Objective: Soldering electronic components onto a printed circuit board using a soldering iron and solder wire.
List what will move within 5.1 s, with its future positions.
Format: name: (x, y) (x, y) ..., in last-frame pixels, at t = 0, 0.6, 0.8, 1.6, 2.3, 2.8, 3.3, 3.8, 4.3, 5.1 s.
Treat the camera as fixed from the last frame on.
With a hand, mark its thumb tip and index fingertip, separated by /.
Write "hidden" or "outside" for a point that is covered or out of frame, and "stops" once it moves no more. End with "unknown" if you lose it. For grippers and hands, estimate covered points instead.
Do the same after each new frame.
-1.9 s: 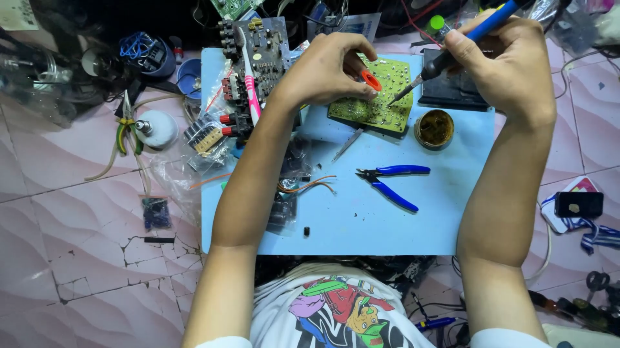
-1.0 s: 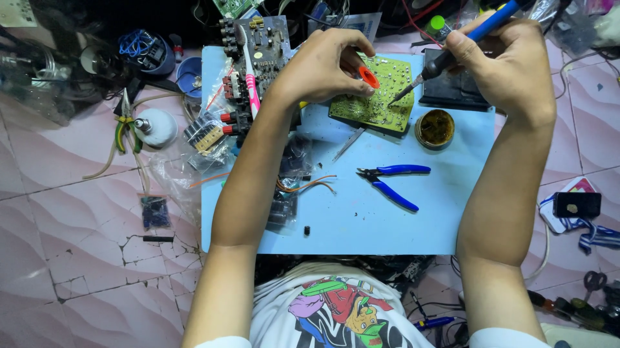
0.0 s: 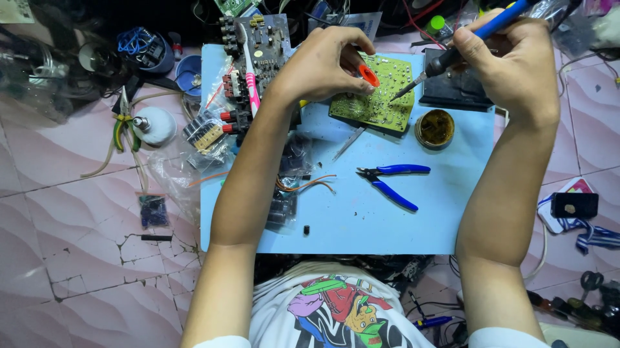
blue soldering iron: (463, 46) (461, 46) (460, 47) (463, 46) (503, 42) (467, 48) (477, 38) (456, 40) (432, 47) (418, 60)
red solder wire spool: (368, 74) (368, 74) (369, 74) (369, 74) (316, 17) (358, 64) (278, 4) (325, 47) (318, 69) (338, 89)
left hand: (372, 92)/(373, 58) (372, 92)/(373, 58) (372, 91)/(373, 58) (372, 92)/(373, 58) (321, 29)/(314, 4) (365, 79)/(360, 47) (281, 10)/outside (333, 66)/(326, 51) (323, 84)/(320, 66) (339, 103)/(334, 78)
right hand: (453, 33)/(460, 37) (453, 34)/(458, 39) (450, 34)/(457, 40) (458, 33)/(463, 36) (495, 41)/(509, 29) (456, 48)/(468, 41) (468, 45)/(486, 23) (451, 46)/(468, 20) (419, 57)/(430, 39) (406, 69)/(412, 59)

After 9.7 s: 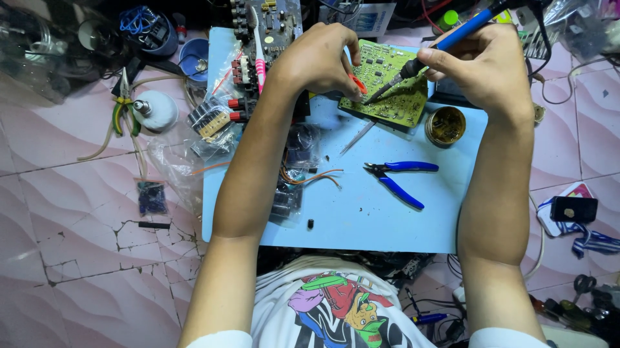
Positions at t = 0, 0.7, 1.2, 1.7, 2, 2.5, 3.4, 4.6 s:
right hand: (420, 56)/(429, 52) (420, 55)/(428, 52) (419, 56)/(428, 52) (419, 56)/(428, 52) (419, 55)/(429, 53) (418, 57)/(428, 53) (430, 66)/(437, 51) (424, 61)/(430, 53)

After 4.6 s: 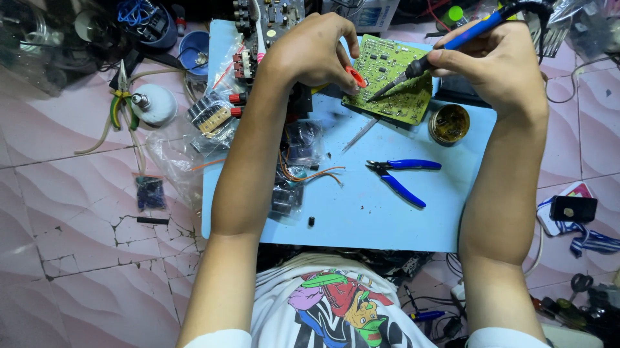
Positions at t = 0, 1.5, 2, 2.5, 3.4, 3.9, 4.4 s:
blue soldering iron: (440, 52) (440, 49) (441, 51) (445, 52) (443, 48) (445, 43) (447, 40)
right hand: (431, 58)/(437, 49) (431, 51)/(437, 47) (432, 58)/(442, 47) (435, 58)/(445, 45) (433, 50)/(440, 47) (434, 36)/(444, 42) (438, 31)/(447, 40)

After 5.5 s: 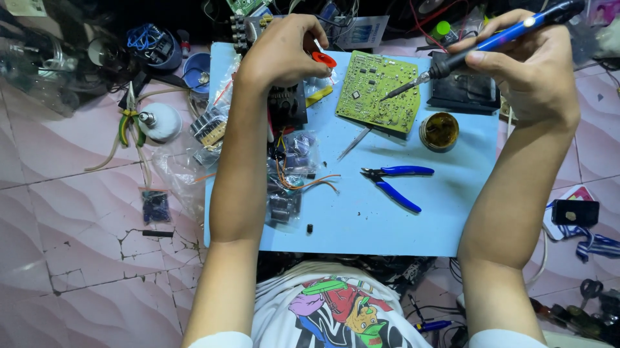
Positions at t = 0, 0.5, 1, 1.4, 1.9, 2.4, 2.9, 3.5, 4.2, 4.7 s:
blue soldering iron: (469, 54) (466, 52) (434, 46) (428, 47) (428, 46) (452, 36) (449, 41) (445, 41) (494, 40) (503, 36)
left hand: (325, 72)/(324, 48) (326, 72)/(323, 48) (325, 72)/(322, 48) (326, 74)/(323, 49) (327, 75)/(324, 49) (326, 73)/(325, 49) (328, 75)/(325, 50) (332, 74)/(328, 50) (324, 70)/(323, 45) (317, 84)/(324, 61)
right hand: (467, 59)/(484, 34) (464, 54)/(480, 34) (420, 38)/(432, 45) (417, 35)/(427, 47) (418, 34)/(430, 44) (444, 19)/(458, 35) (436, 24)/(451, 41) (435, 24)/(447, 42) (501, 41)/(513, 21) (513, 36)/(523, 14)

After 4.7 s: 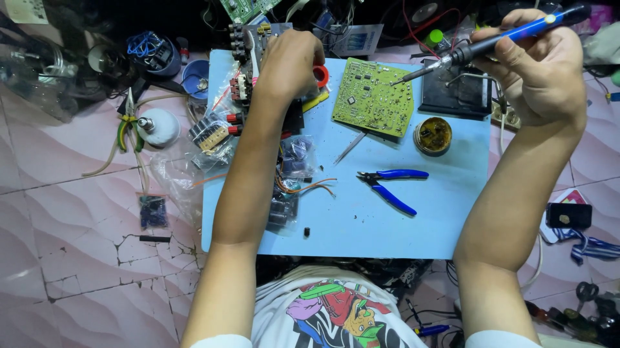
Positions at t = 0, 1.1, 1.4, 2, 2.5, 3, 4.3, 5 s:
blue soldering iron: (490, 43) (430, 54) (423, 58) (420, 62) (422, 63) (471, 42) (501, 47) (513, 41)
red solder wire spool: (319, 74) (320, 75) (319, 74) (319, 74) (320, 78) (320, 79) (331, 84) (331, 84)
metal tweezers: (350, 148) (350, 148) (350, 148) (350, 148) (350, 148) (350, 148) (364, 139) (364, 123)
left hand: (314, 90)/(320, 67) (317, 90)/(319, 66) (316, 87)/(319, 67) (316, 89)/(319, 67) (316, 92)/(321, 70) (318, 97)/(321, 70) (332, 141)/(340, 145) (313, 149)/(347, 129)
right hand: (499, 43)/(509, 23) (418, 49)/(437, 42) (412, 52)/(431, 45) (410, 58)/(429, 50) (410, 60)/(430, 52) (478, 19)/(488, 27) (498, 43)/(512, 30) (515, 35)/(531, 19)

